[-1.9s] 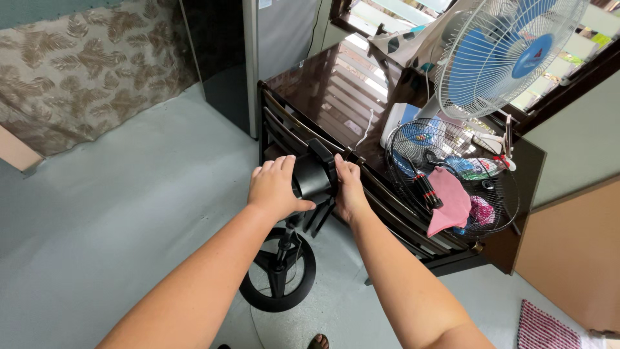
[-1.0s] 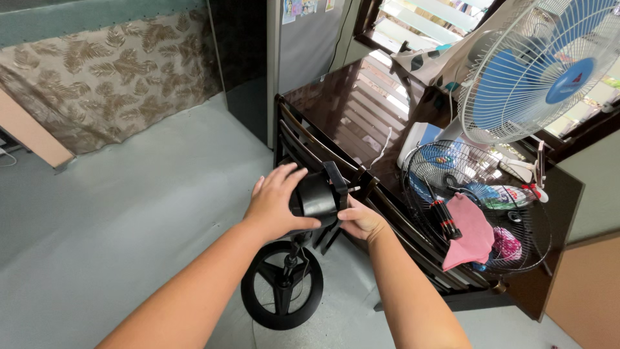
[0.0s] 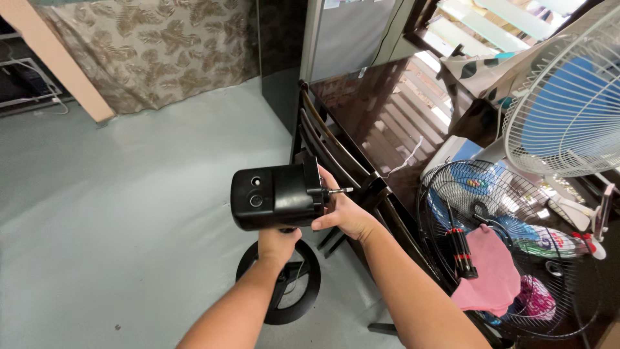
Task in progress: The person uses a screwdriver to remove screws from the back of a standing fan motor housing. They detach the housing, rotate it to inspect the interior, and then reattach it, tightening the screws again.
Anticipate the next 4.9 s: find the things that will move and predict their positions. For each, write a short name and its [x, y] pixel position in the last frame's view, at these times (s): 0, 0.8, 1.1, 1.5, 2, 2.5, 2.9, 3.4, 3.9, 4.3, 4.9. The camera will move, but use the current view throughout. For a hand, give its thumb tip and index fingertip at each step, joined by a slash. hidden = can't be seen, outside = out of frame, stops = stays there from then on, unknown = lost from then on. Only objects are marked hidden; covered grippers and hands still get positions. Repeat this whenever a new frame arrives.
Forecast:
black standing fan with motor housing: [279, 197] [272, 259] [312, 280] [309, 325] [315, 331] [312, 323] [312, 317] [304, 316] [301, 324] [301, 324] [306, 322]
left hand: [299, 229]/[296, 217] [287, 305]/[292, 276] [300, 316]/[293, 281] outside/[271, 339] outside outside outside [362, 341]/outside [364, 344]/outside outside outside
right hand: [315, 230]/[314, 165] [282, 344]/[331, 251] outside/[371, 305] outside/[353, 304] outside/[352, 309] [350, 348]/[353, 323] [346, 340]/[354, 319] [349, 322]/[337, 308] [291, 294]/[277, 255] [297, 295]/[286, 255] [302, 295]/[293, 253]

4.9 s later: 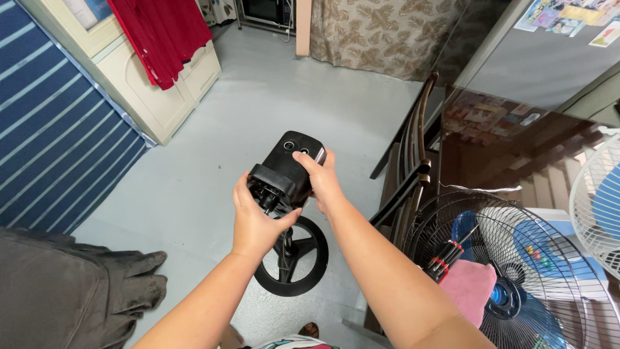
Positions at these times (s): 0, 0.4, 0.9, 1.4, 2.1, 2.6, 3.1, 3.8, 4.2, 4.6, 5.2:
black standing fan with motor housing: [287, 172] [287, 171] [288, 171] [287, 170] [287, 168] [286, 167] [288, 168] [292, 166] [290, 164] [290, 158] [294, 159]
left hand: [298, 212]/[245, 171] [298, 211]/[244, 175] [300, 211]/[246, 171] [300, 209]/[246, 174] [301, 211]/[242, 171] [298, 205]/[229, 165] [300, 208]/[242, 180] [261, 195]/[268, 146] [251, 193]/[300, 127] [256, 184]/[296, 122] [263, 193]/[290, 120]
right hand: [297, 154]/[317, 147] [296, 154]/[317, 148] [297, 153]/[318, 147] [297, 153]/[317, 148] [297, 151]/[317, 147] [297, 150]/[316, 148] [301, 152]/[319, 142] [297, 177]/[331, 129] [293, 198]/[317, 128] [292, 195]/[319, 124] [298, 206]/[329, 137]

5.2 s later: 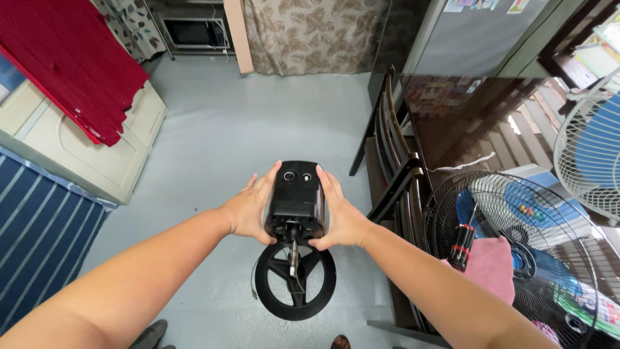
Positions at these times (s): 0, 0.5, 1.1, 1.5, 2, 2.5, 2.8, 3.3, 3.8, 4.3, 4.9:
black standing fan with motor housing: [294, 200] [296, 203] [294, 204] [298, 201] [296, 200] [312, 219] stops
left hand: [273, 245]/[277, 161] [280, 249]/[270, 167] [279, 250]/[278, 175] [282, 227]/[284, 179] [282, 229]/[286, 178] [275, 226]/[275, 204] [358, 278]/[348, 290] [498, 302]/[494, 290] [530, 325]/[523, 314] [539, 328]/[530, 316] [528, 333]/[521, 323]
right hand: [314, 247]/[322, 167] [311, 248]/[321, 167] [317, 236]/[312, 160] [317, 225]/[295, 168] [320, 224]/[296, 168] [351, 237]/[353, 198] [386, 284]/[379, 287] [526, 305]/[525, 306] [591, 274]/[582, 267] [567, 265]/[561, 262] [563, 252]/[551, 250]

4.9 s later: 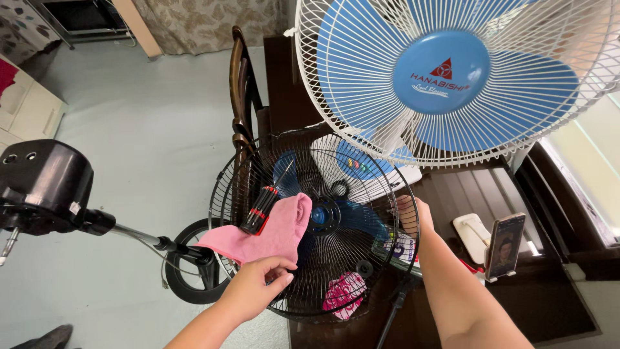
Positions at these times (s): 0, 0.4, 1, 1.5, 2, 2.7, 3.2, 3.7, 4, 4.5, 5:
red and black screwdriver: [260, 208] [260, 208] [260, 208] [257, 205] [213, 242] outside outside outside outside outside [280, 225]
small metal screw: hidden hidden [254, 231] [118, 277] outside [8, 256] [17, 257] outside outside [21, 235] [37, 222]
left hand: [289, 279]/[291, 270] [294, 271]/[297, 264] [247, 237]/[255, 233] [110, 279]/[124, 278] outside outside/[19, 252] [5, 249]/[25, 255] outside/[11, 250] outside/[13, 244] [14, 229]/[28, 237] [24, 219]/[46, 225]
right hand: [405, 200]/[396, 199] [433, 188]/[437, 184] [272, 227]/[257, 209] [250, 203]/[264, 183] [219, 234]/[249, 186] outside outside outside outside outside/[4, 239] [287, 229]/[294, 215]

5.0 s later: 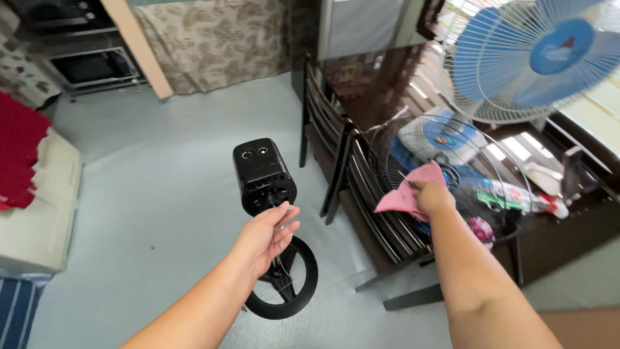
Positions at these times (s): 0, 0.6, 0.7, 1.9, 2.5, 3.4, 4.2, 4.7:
red and black screwdriver: [417, 188] [429, 215] stops
small metal screw: [290, 207] [274, 213] [277, 212] [262, 196] [262, 196] [264, 195] [260, 201] [257, 203]
left hand: [284, 205]/[292, 209] [270, 205]/[276, 211] [271, 207]/[275, 213] [260, 181]/[262, 150] [260, 183]/[261, 152] [261, 186]/[261, 154] [259, 192]/[261, 158] [258, 194]/[259, 158]
right hand: [415, 193]/[412, 183] [276, 217]/[276, 207] [275, 218]/[277, 207] [262, 201]/[267, 195] [262, 198]/[267, 194] [265, 198]/[278, 192] [261, 204]/[267, 206] [257, 207]/[266, 204]

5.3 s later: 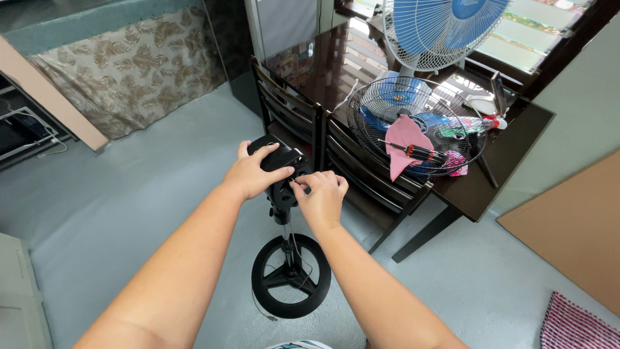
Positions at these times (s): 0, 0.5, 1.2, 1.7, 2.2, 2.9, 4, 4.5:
red and black screwdriver: [422, 153] [422, 153] [422, 153] [422, 153] [422, 153] [422, 153] [415, 147] [421, 138]
left hand: [291, 173]/[274, 145] [290, 172]/[274, 144] [291, 172]/[274, 144] [293, 172]/[276, 144] [294, 173]/[276, 145] [295, 172]/[276, 145] [255, 201]/[257, 201] [293, 187]/[298, 184]
right hand: [293, 184]/[300, 184] [294, 180]/[301, 185] [294, 181]/[300, 183] [295, 180]/[301, 182] [296, 184]/[301, 182] [297, 182]/[301, 182] [425, 152]/[425, 137] [421, 149]/[425, 133]

